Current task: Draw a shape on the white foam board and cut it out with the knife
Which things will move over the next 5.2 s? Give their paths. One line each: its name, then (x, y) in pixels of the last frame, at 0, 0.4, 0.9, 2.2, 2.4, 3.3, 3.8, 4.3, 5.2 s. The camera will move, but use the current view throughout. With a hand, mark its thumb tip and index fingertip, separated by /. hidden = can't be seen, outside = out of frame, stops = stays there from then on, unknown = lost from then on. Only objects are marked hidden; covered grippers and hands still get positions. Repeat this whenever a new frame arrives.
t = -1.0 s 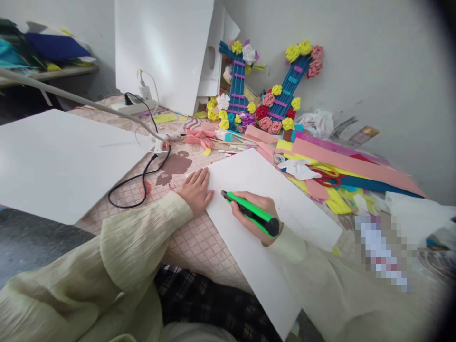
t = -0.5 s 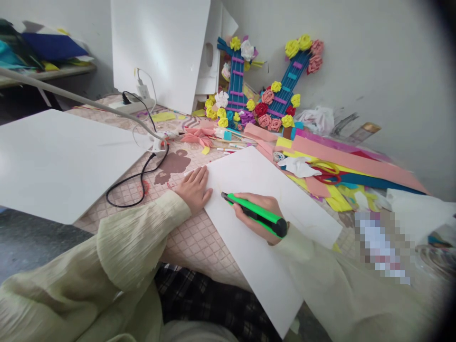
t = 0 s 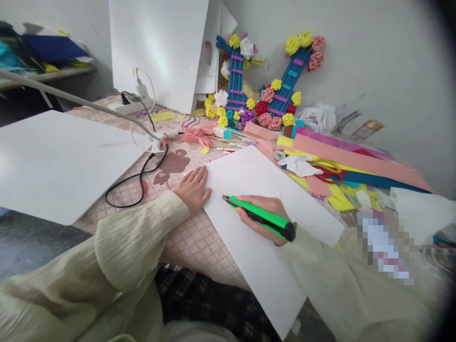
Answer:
green utility knife: (260, 216) (266, 218) (272, 222) (290, 224) (293, 225) (300, 220) (278, 213) (252, 196) (258, 197)
white foam board with drawn outline: (265, 222) (265, 222) (265, 222) (265, 222) (265, 222) (265, 222) (250, 225) (238, 204) (243, 202)
right hand: (242, 208)/(235, 201) (246, 213)/(239, 205) (252, 217)/(243, 208) (269, 225)/(258, 216) (273, 225)/(260, 217) (280, 224)/(266, 218) (257, 216)/(246, 210) (235, 198)/(228, 193) (241, 199)/(232, 196)

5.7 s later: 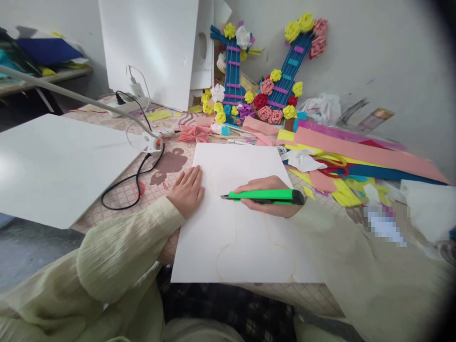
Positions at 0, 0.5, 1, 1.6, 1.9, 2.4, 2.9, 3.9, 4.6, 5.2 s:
green utility knife: (263, 196) (269, 196) (274, 196) (276, 195) (277, 194) (275, 193) (266, 183) (258, 179) (262, 182) (218, 138)
right hand: (244, 201)/(234, 197) (250, 202)/(238, 196) (255, 203)/(243, 198) (257, 202)/(245, 197) (257, 202)/(246, 197) (255, 201)/(244, 197) (249, 197)/(238, 196) (246, 195)/(235, 196) (251, 197)/(238, 195) (210, 168)/(210, 169)

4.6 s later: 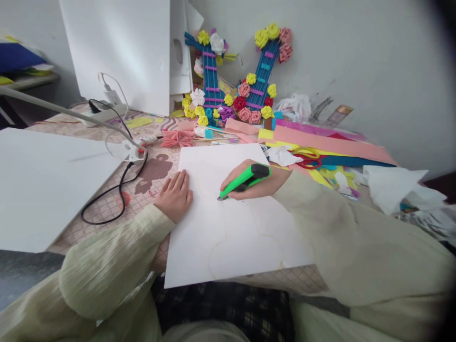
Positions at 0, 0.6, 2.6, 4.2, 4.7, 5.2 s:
green utility knife: (244, 181) (196, 143) (332, 268) (341, 280) (354, 276) (359, 283)
white foam board with drawn outline: (229, 200) (229, 200) (230, 196) (228, 209) (226, 214) (233, 214)
right hand: (234, 195)/(223, 194) (192, 172)/(192, 173) (300, 245)/(323, 233) (307, 251)/(329, 237) (312, 267)/(325, 252) (314, 269)/(327, 251)

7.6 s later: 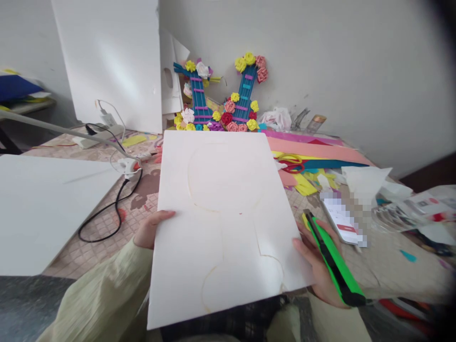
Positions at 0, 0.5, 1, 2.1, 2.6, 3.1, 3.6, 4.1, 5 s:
green utility knife: (331, 258) (338, 263) (311, 252) (271, 247) (275, 250) (312, 306) (337, 270) (294, 207) (276, 200)
white foam board with drawn outline: (224, 209) (227, 205) (220, 216) (211, 218) (211, 218) (213, 221) (231, 176) (210, 175) (206, 180)
right hand: (297, 240)/(316, 223) (298, 245)/(323, 225) (284, 239)/(296, 220) (264, 235)/(252, 219) (262, 235)/(253, 218) (294, 276)/(292, 257) (312, 240)/(321, 224) (279, 195)/(279, 184) (251, 195)/(247, 190)

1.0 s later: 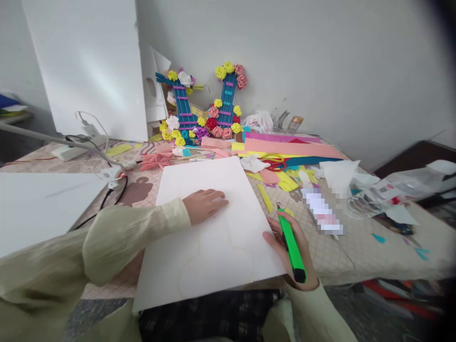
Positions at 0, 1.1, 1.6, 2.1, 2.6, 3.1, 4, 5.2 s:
green utility knife: (290, 243) (254, 243) (258, 246) (293, 294) (309, 256) (273, 203) (255, 198) (242, 195)
white foam board with drawn outline: (207, 219) (199, 221) (199, 221) (202, 224) (214, 179) (195, 179) (192, 185) (193, 186)
left hand: (217, 207)/(228, 203) (214, 218)/(227, 216) (197, 210)/(212, 203) (129, 283)/(138, 277) (162, 235)/(162, 227) (158, 223)/(156, 215) (206, 241)/(211, 223) (206, 238)/(208, 221)
right hand: (266, 234)/(276, 215) (248, 232)/(236, 218) (247, 232)/(238, 217) (277, 269)/(276, 250) (288, 232)/(295, 216) (259, 193)/(260, 182) (233, 195)/(230, 191) (223, 203)/(220, 200)

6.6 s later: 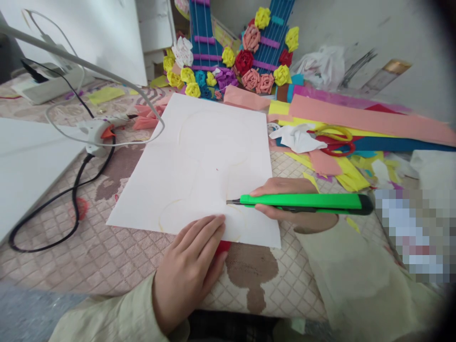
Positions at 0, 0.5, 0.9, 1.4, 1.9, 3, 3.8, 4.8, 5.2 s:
green utility knife: (302, 202) (300, 203) (303, 208) (306, 211) (317, 215) (329, 250) (329, 282) (326, 243) (317, 250)
left hand: (222, 251)/(228, 227) (225, 250)/(233, 227) (225, 250)/(234, 227) (227, 254)/(234, 227) (225, 255)/(233, 226) (226, 254)/(233, 227) (226, 256)/(234, 228) (246, 255)/(244, 222) (248, 243)/(249, 216)
right hand: (258, 206)/(249, 200) (259, 207)/(249, 202) (262, 210)/(251, 203) (265, 212)/(254, 205) (273, 213)/(262, 208) (279, 227)/(272, 221) (279, 245)/(276, 231) (284, 220)/(277, 221) (286, 222)/(275, 222)

